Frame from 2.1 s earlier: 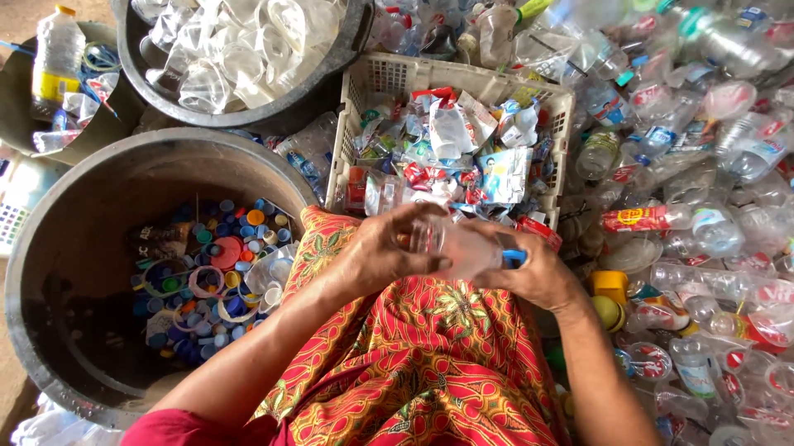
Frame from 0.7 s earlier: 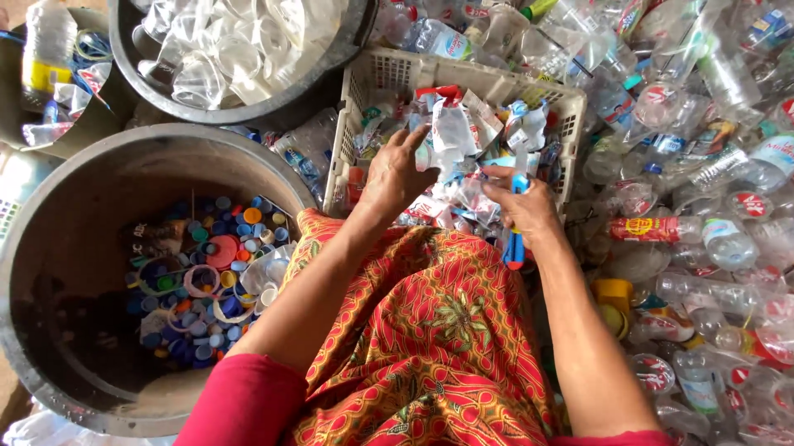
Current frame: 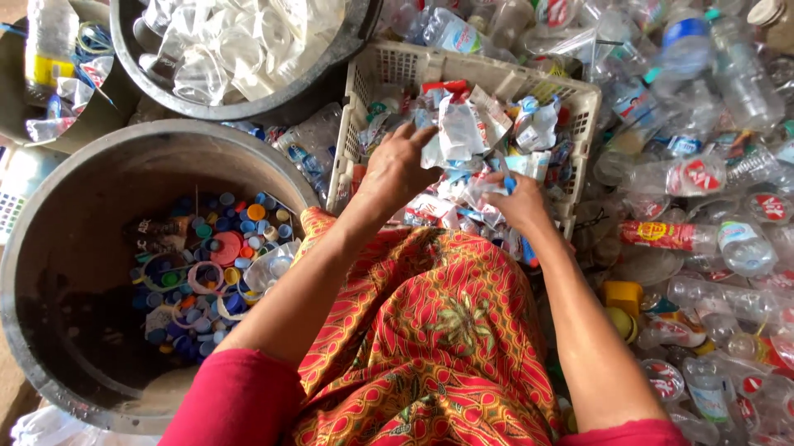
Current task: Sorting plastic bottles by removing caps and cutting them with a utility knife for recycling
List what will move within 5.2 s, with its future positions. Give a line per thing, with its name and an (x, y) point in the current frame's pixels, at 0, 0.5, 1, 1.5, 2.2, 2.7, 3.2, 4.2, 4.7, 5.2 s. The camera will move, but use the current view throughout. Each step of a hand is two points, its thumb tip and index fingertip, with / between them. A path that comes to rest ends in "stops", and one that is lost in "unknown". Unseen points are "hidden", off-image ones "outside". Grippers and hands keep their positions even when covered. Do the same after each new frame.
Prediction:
blue utility knife: (511, 188) (453, 187) (328, 28) (302, 29) (529, 195) hidden hidden (334, 174) (331, 143) (321, 73)
clear plastic cup: (431, 145) (354, 139) (273, 52) hidden hidden hidden hidden hidden hidden hidden
black basin full of clear cups: (242, 37) (242, 37) (242, 37) (242, 37) (242, 37) (242, 37) (242, 37) (242, 37) (249, 21) outside
clear cup with red-printed lid: hidden hidden hidden hidden (485, 217) (481, 173) (478, 134) hidden hidden hidden
left hand: (437, 173)/(437, 128) (361, 147)/(345, 111) (272, 74)/(247, 52) (274, 88)/(255, 65) (247, 98)/(244, 85) (251, 201)/(255, 207) (314, 233)/(327, 229) unknown
right hand: (483, 201)/(488, 185) (435, 201)/(438, 195) (304, 50)/(300, 6) (295, 52)/(293, 30) (508, 205)/(511, 197) (497, 214)/(487, 211) (482, 155)/(497, 135) (301, 163)/(303, 176) (310, 111)/(304, 116) (297, 41)/(314, 38)

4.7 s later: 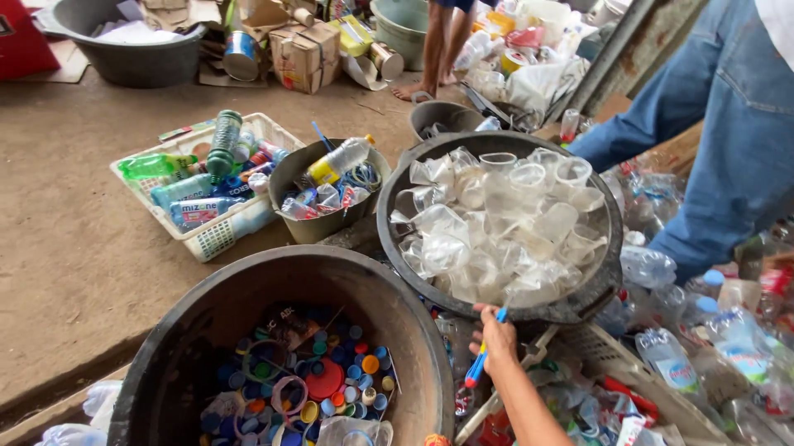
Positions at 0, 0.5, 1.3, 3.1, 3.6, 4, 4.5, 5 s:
blue utility knife: (488, 344) (511, 279) (495, 187) hidden hidden hidden (586, 209) (535, 275)
black basin full of clear cups: (499, 225) (501, 203) (488, 256) (488, 256) (488, 256) hidden hidden hidden
empty grey basin: outside outside outside outside outside (576, 314) (477, 188) (447, 173)
right hand: (489, 308)/(478, 305) (512, 250)/(521, 251) (470, 154)/(459, 163) unknown

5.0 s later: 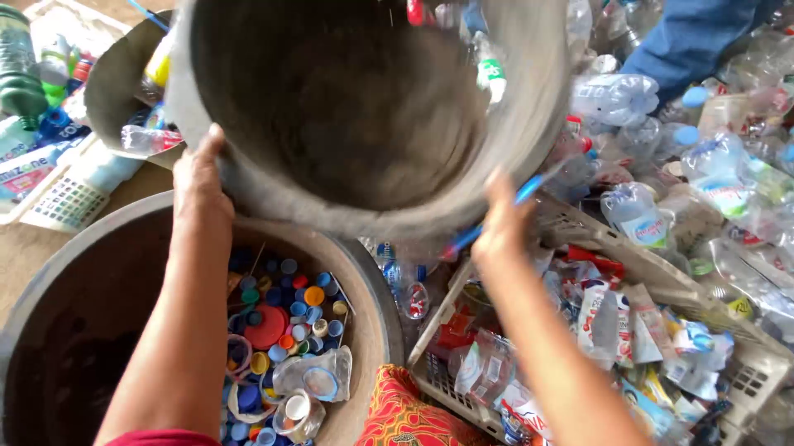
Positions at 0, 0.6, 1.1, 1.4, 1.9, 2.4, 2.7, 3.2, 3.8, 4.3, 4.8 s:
blue utility knife: (515, 202) (445, 274) (650, 417) (652, 443) (616, 371) outside outside outside outside hidden hidden
empty grey basin: (372, 87) (403, 137) (433, 145) stops
clear cup with red-printed lid: hidden hidden (580, 401) (619, 408) (636, 435) outside outside outside outside (630, 432) (584, 408)
crumpled white wrapper: (603, 322) (603, 322) (603, 322) (603, 322) (643, 346) (746, 425) stops
left hand: (232, 133)/(219, 151) (261, 190)/(254, 196) (440, 302)/(434, 288) (543, 357)/(535, 340) (539, 345)/(536, 327) outside/(706, 429) outside outside outside outside (563, 428)/(562, 423)
right hand: (496, 179)/(503, 179) (449, 237)/(463, 242) (636, 386)/(629, 385) outside/(629, 415) (611, 388)/(610, 363) outside outside outside outside outside outside/(658, 434)

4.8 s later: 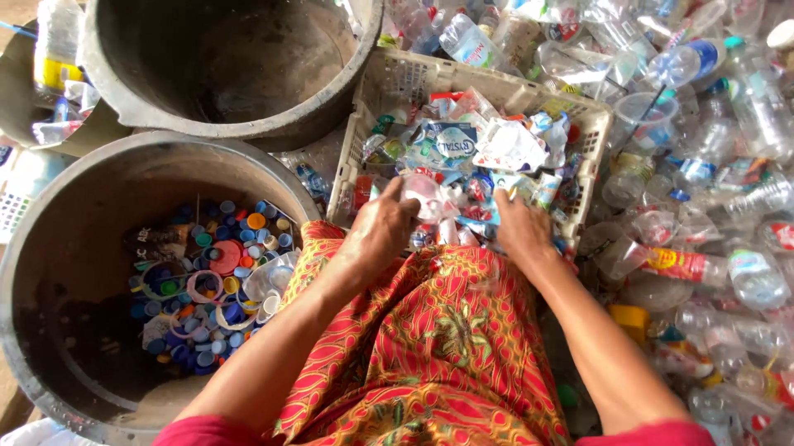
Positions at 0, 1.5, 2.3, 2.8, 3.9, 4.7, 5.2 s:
blue utility knife: hidden (490, 212) (483, 203) (485, 200) (453, 218) (463, 210) (391, 95)
clear cup with red-printed lid: (422, 198) (439, 201) (438, 215) (440, 209) (410, 219) (418, 213) (346, 82)
left hand: (411, 218)/(413, 218) (432, 231)/(435, 224) (423, 241)/(443, 221) (438, 244)/(438, 233) (415, 234)/(410, 230) (416, 238)/(423, 235) (330, 131)/(325, 105)
right hand: (500, 213)/(498, 205) (462, 197)/(466, 214) (455, 217)/(452, 191) (460, 192)/(467, 195) (466, 219)/(444, 208) (436, 215)/(440, 198) (365, 82)/(368, 77)

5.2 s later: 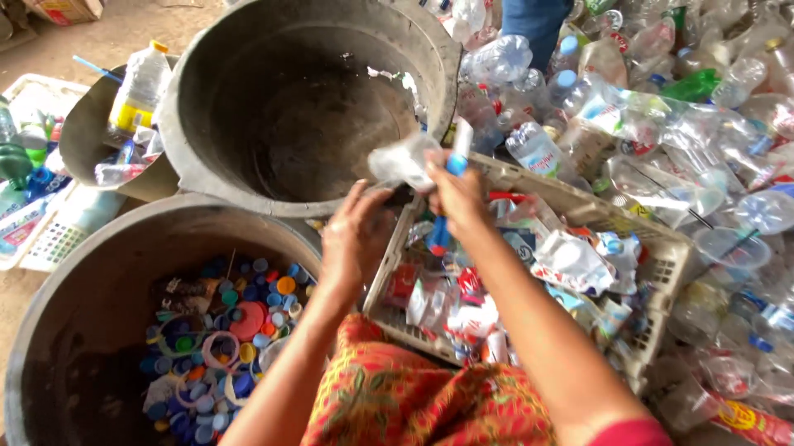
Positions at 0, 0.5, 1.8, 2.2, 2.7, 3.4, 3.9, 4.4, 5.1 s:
blue utility knife: (452, 183) (490, 125) (456, 281) (241, 410) (143, 371) outside (205, 432) (455, 376) (591, 308)
clear cup with red-printed lid: (404, 162) (296, 165) stops
clear Le Minerale bottle: (536, 151) hidden (408, 309) (245, 432) outside outside (59, 425) (346, 296) (435, 260)
light blue bottle cap: hidden hidden hidden (215, 429) (107, 391) hidden hidden hidden hidden
Le Minerale label: (542, 159) hidden hidden hidden outside outside outside (360, 430) (462, 341)
left hand: (386, 223)/(385, 196) (363, 198)/(355, 182) (405, 389)/(369, 285) outside/(216, 444) outside outside outside (344, 412)/(310, 335) (442, 297)/(422, 267)
right hand: (427, 167)/(429, 160) (495, 147)/(485, 112) (408, 286)/(433, 278) outside/(217, 418) (115, 403)/(103, 376) outside outside/(181, 406) (400, 375)/(413, 358) (563, 316)/(582, 284)

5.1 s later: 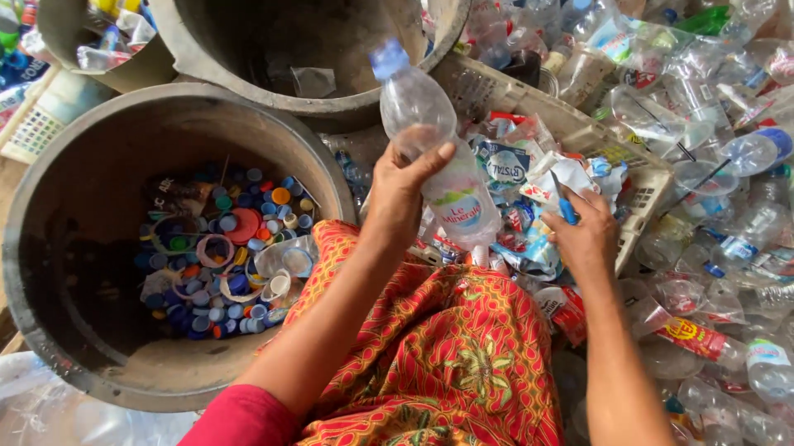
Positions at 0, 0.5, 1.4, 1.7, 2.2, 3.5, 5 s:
blue utility knife: (566, 207) (523, 244) (584, 241) (659, 270) outside (728, 402) (504, 242)
clear Le Minerale bottle: (437, 151) (468, 154) (449, 158) (578, 229) outside hidden hidden
Le Minerale label: (458, 208) (487, 220) (559, 207) hidden hidden (567, 229) hidden
clear unlabelled bottle: hidden hidden hidden hidden hidden outside (380, 333)
left hand: (449, 149)/(432, 131) (503, 161)/(472, 158) (439, 138)/(453, 136) (578, 257)/(581, 228) outside (526, 313)/(525, 315) (403, 363)/(421, 296)
right hand: (541, 213)/(560, 187) (497, 210)/(507, 204) (565, 221)/(576, 214) (635, 256)/(626, 241) outside (711, 378)/(713, 359) (444, 260)/(448, 230)

